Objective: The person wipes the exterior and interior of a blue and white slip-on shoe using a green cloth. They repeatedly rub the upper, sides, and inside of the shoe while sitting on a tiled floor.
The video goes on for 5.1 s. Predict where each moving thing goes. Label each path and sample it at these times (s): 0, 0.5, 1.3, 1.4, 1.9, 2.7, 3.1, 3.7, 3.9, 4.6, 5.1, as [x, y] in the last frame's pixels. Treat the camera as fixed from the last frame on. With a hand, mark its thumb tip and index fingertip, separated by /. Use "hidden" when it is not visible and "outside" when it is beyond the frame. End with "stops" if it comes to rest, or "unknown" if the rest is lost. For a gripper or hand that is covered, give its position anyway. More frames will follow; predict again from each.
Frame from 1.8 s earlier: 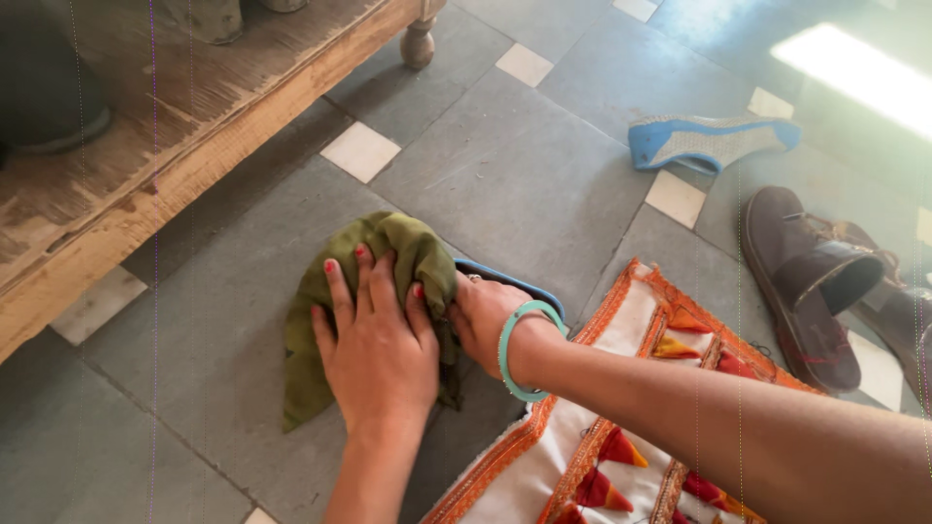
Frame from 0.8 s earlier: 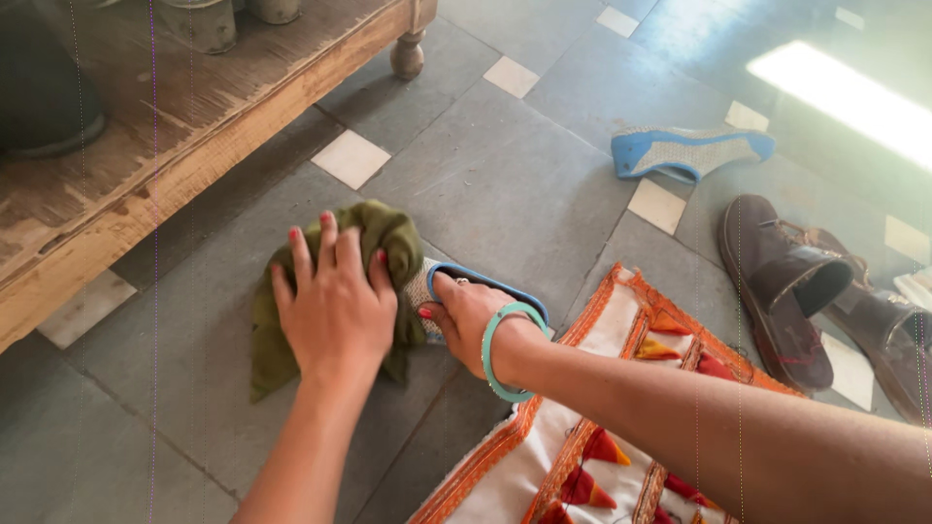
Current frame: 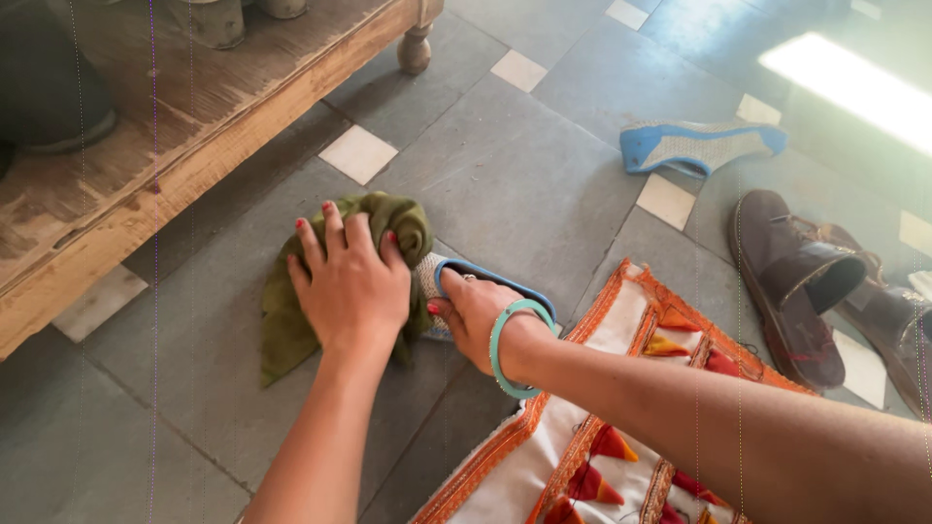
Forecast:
green cloth: [347, 271] [371, 297] [427, 257] [431, 262] [420, 241] [431, 238] [441, 278] [417, 224] [402, 201] [472, 150] [509, 251]
blue and white slip-on shoe: [444, 287] [462, 284] [452, 278] [456, 285] [474, 335] [469, 337] [441, 264] [457, 325] [439, 321] [467, 303] [417, 290]
left hand: [387, 238]/[358, 222] [414, 294]/[377, 263] [477, 274]/[453, 238] [480, 280]/[456, 246] [439, 245]/[417, 215] [450, 232]/[422, 204] [474, 323]/[441, 277] [438, 222]/[403, 180] [392, 207]/[359, 172] [480, 151]/[447, 125] [495, 300]/[469, 232]
right hand: [434, 303]/[451, 298] [442, 312]/[439, 298] [459, 268]/[445, 270] [460, 273]/[445, 273] [462, 269]/[447, 255] [478, 261]/[464, 253] [472, 250]/[451, 262] [468, 261]/[455, 248] [430, 270]/[429, 257] [499, 148]/[489, 151] [531, 234]/[520, 188]

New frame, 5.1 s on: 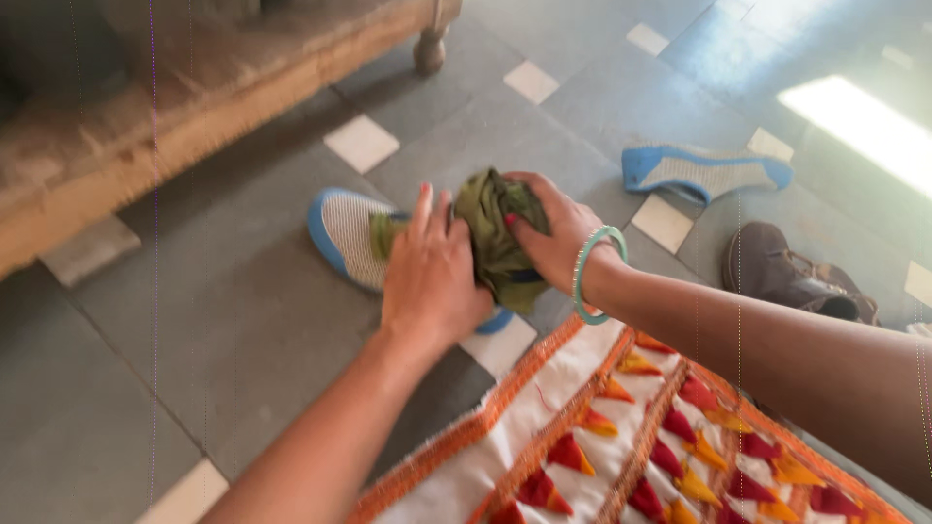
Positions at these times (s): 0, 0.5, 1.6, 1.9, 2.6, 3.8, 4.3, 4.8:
green cloth: [495, 236] [448, 235] [474, 262] [462, 250] [382, 198] [394, 223] [391, 221] [386, 207]
blue and white slip-on shoe: [396, 259] [396, 257] [410, 273] [412, 266] [417, 269] stops
left hand: [477, 283]/[458, 214] [437, 238]/[386, 161] [425, 278]/[369, 167] [430, 273]/[354, 171] [433, 264]/[367, 193] [437, 272]/[385, 207] [449, 259]/[384, 193] [430, 276]/[375, 202]
right hand: [517, 221]/[511, 175] [435, 226]/[454, 155] [466, 257]/[469, 256] [461, 226]/[464, 218] [381, 232]/[389, 184] [407, 248]/[400, 220] [407, 245]/[408, 229] [386, 231]/[384, 207]

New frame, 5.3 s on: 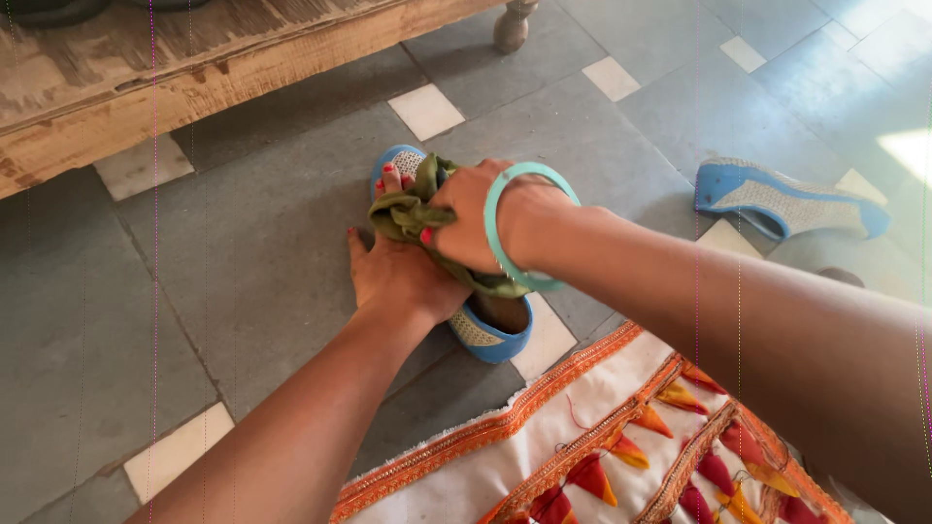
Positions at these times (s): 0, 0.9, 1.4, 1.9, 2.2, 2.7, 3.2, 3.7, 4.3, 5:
green cloth: [428, 215] [423, 210] [438, 231] [424, 216] [429, 214] [434, 223] [419, 189] [430, 192] [461, 219] [448, 234]
left hand: [484, 265]/[443, 190] [486, 266]/[434, 192] [493, 265]/[452, 187] [485, 259]/[439, 182] [483, 260]/[438, 187] [483, 257]/[440, 184] [477, 257]/[430, 190] [478, 263]/[432, 178] [465, 267]/[411, 172] [479, 260]/[405, 169]
right hand: [440, 244]/[439, 229] [427, 224]/[432, 203] [452, 255]/[453, 233] [438, 239]/[446, 225] [426, 233]/[432, 212] [438, 243]/[463, 232] [421, 222]/[435, 177] [423, 221]/[447, 202] [455, 247]/[479, 209] [467, 268]/[479, 220]

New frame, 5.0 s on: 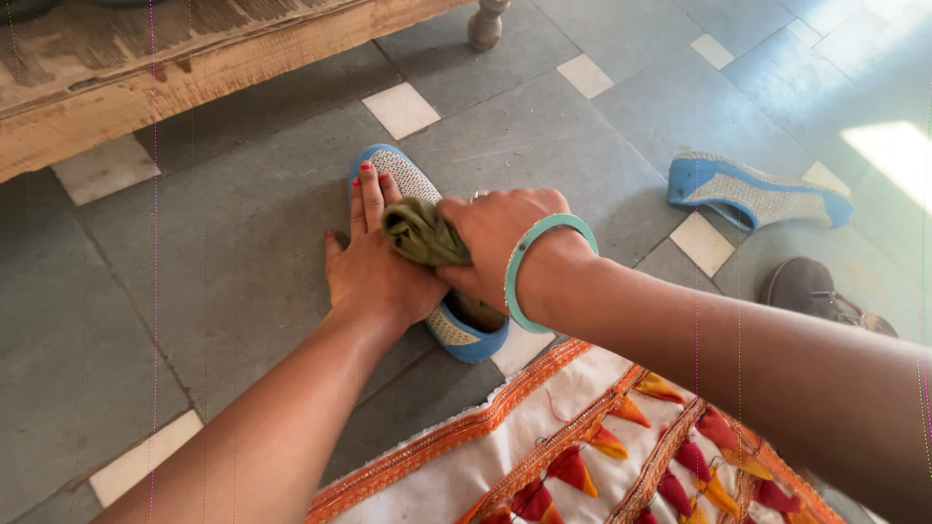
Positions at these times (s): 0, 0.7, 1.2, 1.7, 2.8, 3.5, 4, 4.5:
green cloth: [428, 233] [434, 189] [462, 224] [468, 236] [462, 191] [403, 235] [396, 243] [383, 241]
blue and white slip-on shoe: [430, 256] [442, 253] [442, 256] [444, 258] [458, 288] [459, 263] [459, 257] [464, 248]
left hand: [463, 258]/[385, 168] [450, 258]/[397, 173] [447, 272]/[391, 168] [448, 276]/[392, 171] [475, 115]/[439, 94] [450, 212]/[430, 171] [457, 228]/[435, 184] [443, 212]/[430, 169]
right hand: [448, 267]/[460, 217] [456, 256]/[434, 176] [484, 265]/[504, 223] [483, 268]/[506, 239] [519, 43]/[440, 129] [424, 323]/[483, 184] [422, 348]/[490, 185] [436, 341]/[492, 184]

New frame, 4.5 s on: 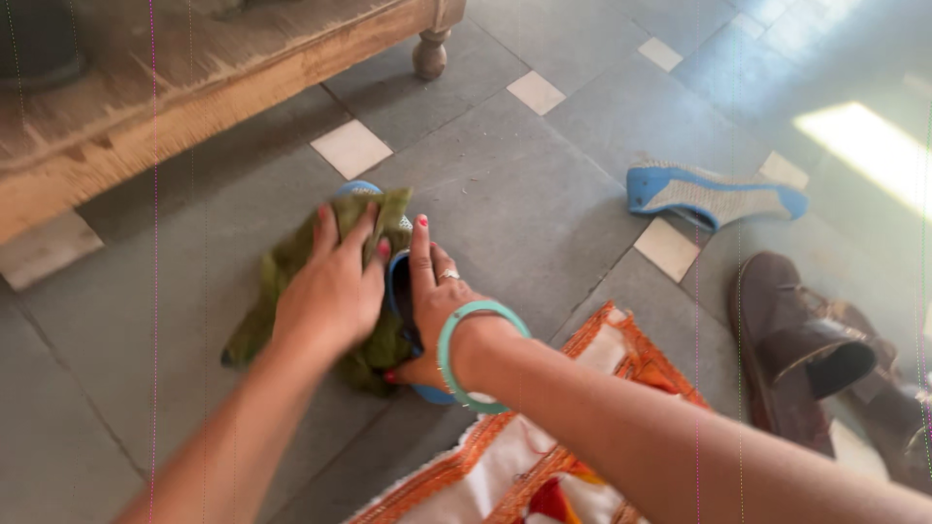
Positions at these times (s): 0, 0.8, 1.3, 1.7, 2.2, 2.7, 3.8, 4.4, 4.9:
green cloth: [326, 285] [631, 248] [632, 222] [631, 223] [623, 193] [636, 211] [599, 201] [624, 223] [596, 201]
blue and white slip-on shoe: [402, 291] [667, 273] [629, 283] [626, 281] [636, 276] [624, 278] stops
left hand: [384, 249]/[367, 205] [627, 239]/[624, 182] [638, 272]/[659, 200] [663, 279]/[669, 208] [654, 212]/[645, 155] [665, 255]/[662, 203] [638, 198]/[630, 164] [669, 288]/[665, 238] [634, 209]/[627, 170]
right hand: [389, 383]/[429, 218] [610, 300]/[611, 245] [608, 295]/[606, 265] [602, 302]/[606, 273] [608, 297]/[606, 269] [601, 295]/[596, 274] [609, 293]/[594, 264] [615, 287]/[595, 272] [605, 293]/[595, 263]

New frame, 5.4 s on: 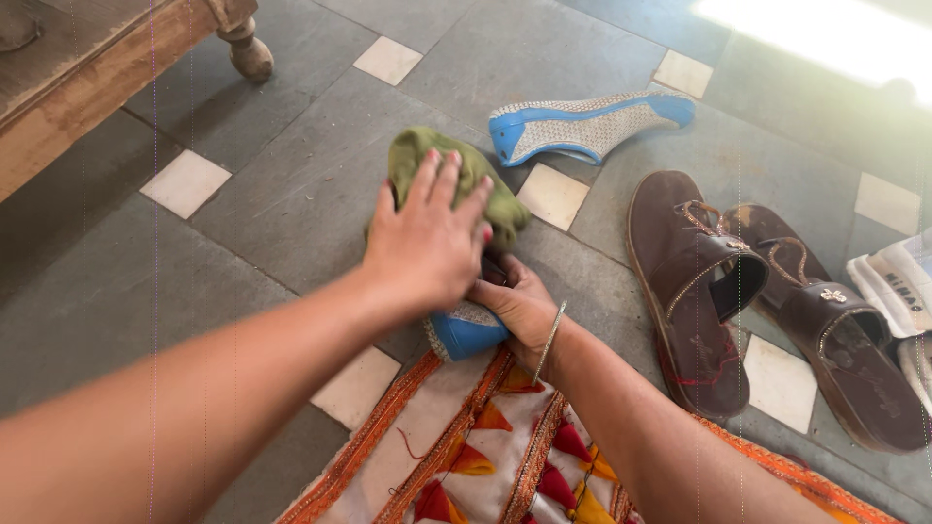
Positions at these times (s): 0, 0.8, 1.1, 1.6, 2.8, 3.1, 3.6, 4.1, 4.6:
green cloth: [443, 196] [429, 195] [420, 189] [442, 191] [426, 192] [419, 188] [414, 189] [406, 189] [386, 222]
blue and white slip-on shoe: [460, 277] [457, 276] [455, 275] [461, 275] [452, 278] [452, 277] [447, 275] [441, 275] [438, 296]
left hand: [484, 227]/[481, 175] [476, 204]/[465, 160] [468, 204]/[452, 153] [477, 218]/[467, 164] [493, 226]/[459, 163] [497, 235]/[456, 165] [487, 202]/[442, 144] [480, 195]/[435, 143] [446, 252]/[428, 202]

